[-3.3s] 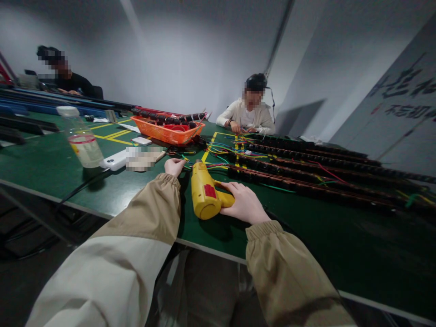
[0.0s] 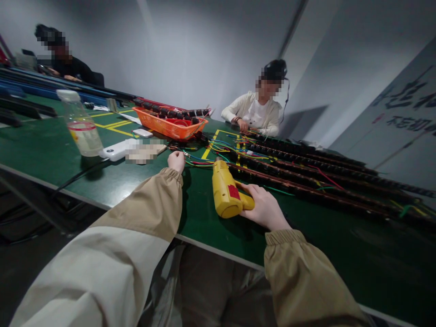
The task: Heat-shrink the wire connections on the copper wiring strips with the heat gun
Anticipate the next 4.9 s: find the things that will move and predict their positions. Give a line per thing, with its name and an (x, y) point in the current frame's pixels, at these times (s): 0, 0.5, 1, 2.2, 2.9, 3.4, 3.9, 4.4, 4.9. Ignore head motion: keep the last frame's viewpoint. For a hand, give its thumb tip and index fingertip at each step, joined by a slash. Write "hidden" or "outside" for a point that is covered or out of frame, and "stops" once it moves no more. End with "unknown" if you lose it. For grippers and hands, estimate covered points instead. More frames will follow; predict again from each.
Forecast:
yellow heat gun: (227, 192) (204, 187) (197, 186) (223, 189) (195, 184) (194, 187) (197, 188) (224, 188) (221, 189)
multicolored wire leads of a copper strip: (198, 162) hidden hidden (198, 162) hidden hidden (210, 164) (199, 162) (199, 163)
right hand: (237, 209)/(241, 186) (215, 204)/(219, 180) (211, 204)/(213, 179) (233, 206)/(239, 185) (207, 203)/(213, 179) (206, 206)/(212, 181) (210, 207)/(215, 181) (233, 206)/(240, 184) (231, 207)/(237, 185)

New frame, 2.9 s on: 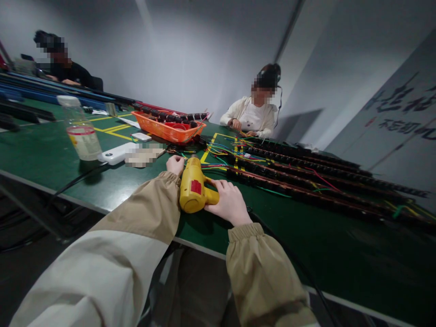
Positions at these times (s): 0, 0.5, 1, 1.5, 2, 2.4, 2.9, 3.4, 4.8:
yellow heat gun: (193, 187) (192, 190) (196, 191) (221, 191) (218, 192) (207, 192) (192, 193) (198, 193) (211, 192)
multicolored wire leads of a copper strip: hidden hidden (207, 167) (197, 165) (196, 166) (193, 165) (204, 167) (209, 167) (195, 165)
right hand: (205, 205)/(211, 182) (205, 209)/(210, 184) (208, 210)/(213, 184) (231, 209)/(237, 186) (229, 210)/(235, 188) (219, 211)/(225, 187) (204, 211)/(210, 185) (211, 212)/(216, 186) (221, 210)/(227, 187)

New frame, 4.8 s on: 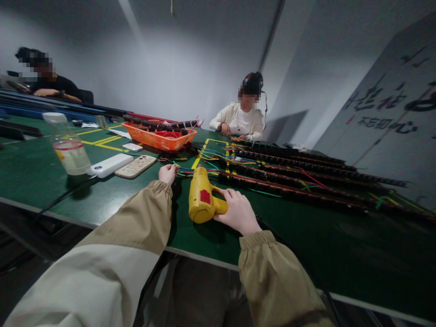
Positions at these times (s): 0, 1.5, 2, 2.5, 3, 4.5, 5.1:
yellow heat gun: (202, 197) (243, 214) (266, 217) (264, 215) (264, 214) (262, 214) (259, 228)
multicolored wire leads of a copper strip: (187, 172) (193, 173) (202, 169) stops
black connector with green and yellow wire: hidden hidden hidden hidden hidden (181, 171) (199, 187)
left hand: (175, 165)/(179, 170) (167, 162)/(172, 165) (167, 163)/(171, 156) (172, 159)/(180, 155) (175, 159)/(185, 156) (184, 175)/(183, 163) (202, 193)/(202, 182)
right hand: (213, 214)/(218, 191) (258, 231)/(257, 207) (277, 235)/(280, 213) (275, 232)/(279, 211) (274, 232)/(280, 211) (277, 239)/(276, 215) (276, 250)/(273, 229)

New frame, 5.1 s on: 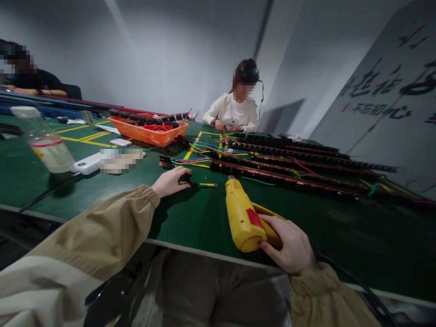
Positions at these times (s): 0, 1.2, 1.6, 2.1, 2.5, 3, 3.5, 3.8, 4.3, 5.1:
yellow heat gun: (245, 217) (230, 223) (240, 217) (226, 224) (217, 227) (238, 218) (244, 214) (241, 214) (224, 222) (239, 216)
black connector with green and yellow wire: (187, 180) (199, 179) stops
left hand: (190, 186)/(191, 175) (200, 173)/(204, 173) (200, 174)/(201, 171) (201, 174)/(199, 175) (200, 174)/(200, 173) (199, 174)/(200, 174) (200, 172)/(202, 172) (200, 171)/(203, 171) (199, 170)/(203, 173) (196, 172)/(203, 173)
right hand: (259, 237)/(258, 218) (257, 220)/(258, 231) (267, 218)/(265, 224) (255, 224)/(254, 234) (246, 224)/(248, 235) (264, 217)/(264, 226) (270, 216)/(269, 226) (266, 218)/(266, 227) (249, 225)/(251, 233) (262, 218)/(265, 228)

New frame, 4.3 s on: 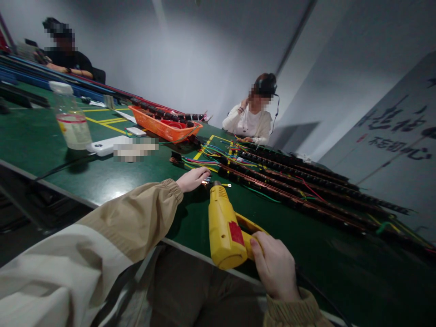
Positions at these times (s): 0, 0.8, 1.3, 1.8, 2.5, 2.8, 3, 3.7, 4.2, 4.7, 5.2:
yellow heat gun: (226, 230) (242, 226) (247, 222) (248, 222) (223, 231) (223, 232) (229, 230) (244, 222) (238, 223) (227, 230) (236, 229)
right hand: (253, 238)/(252, 246) (266, 233)/(266, 244) (273, 232)/(270, 241) (274, 234)/(270, 243) (245, 245)/(248, 244) (244, 245)/(247, 243) (248, 243)/(251, 241) (262, 236)/(264, 238) (257, 238)/(260, 240) (246, 258)/(251, 242) (250, 253)/(257, 239)

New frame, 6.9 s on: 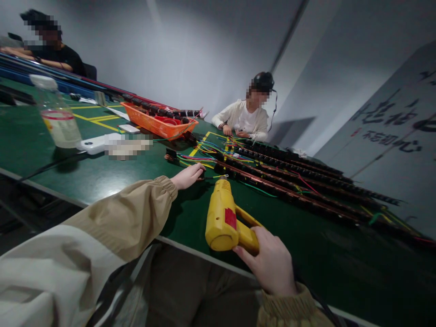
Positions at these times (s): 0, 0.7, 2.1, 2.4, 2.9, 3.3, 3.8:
yellow heat gun: (223, 217) (214, 224) (228, 218) (216, 226) (224, 227) (237, 220) (234, 220)
left hand: (203, 169)/(206, 171) (204, 169)/(204, 171) (203, 171)/(205, 172) (203, 170)/(205, 172) (201, 171)/(204, 173) (202, 179)/(205, 172) (202, 181)/(203, 171)
right hand: (235, 243)/(249, 235) (226, 252)/(241, 237) (244, 244)/(253, 234) (231, 253)/(242, 236) (247, 249)/(249, 235) (258, 243)/(261, 234) (253, 243)/(258, 234)

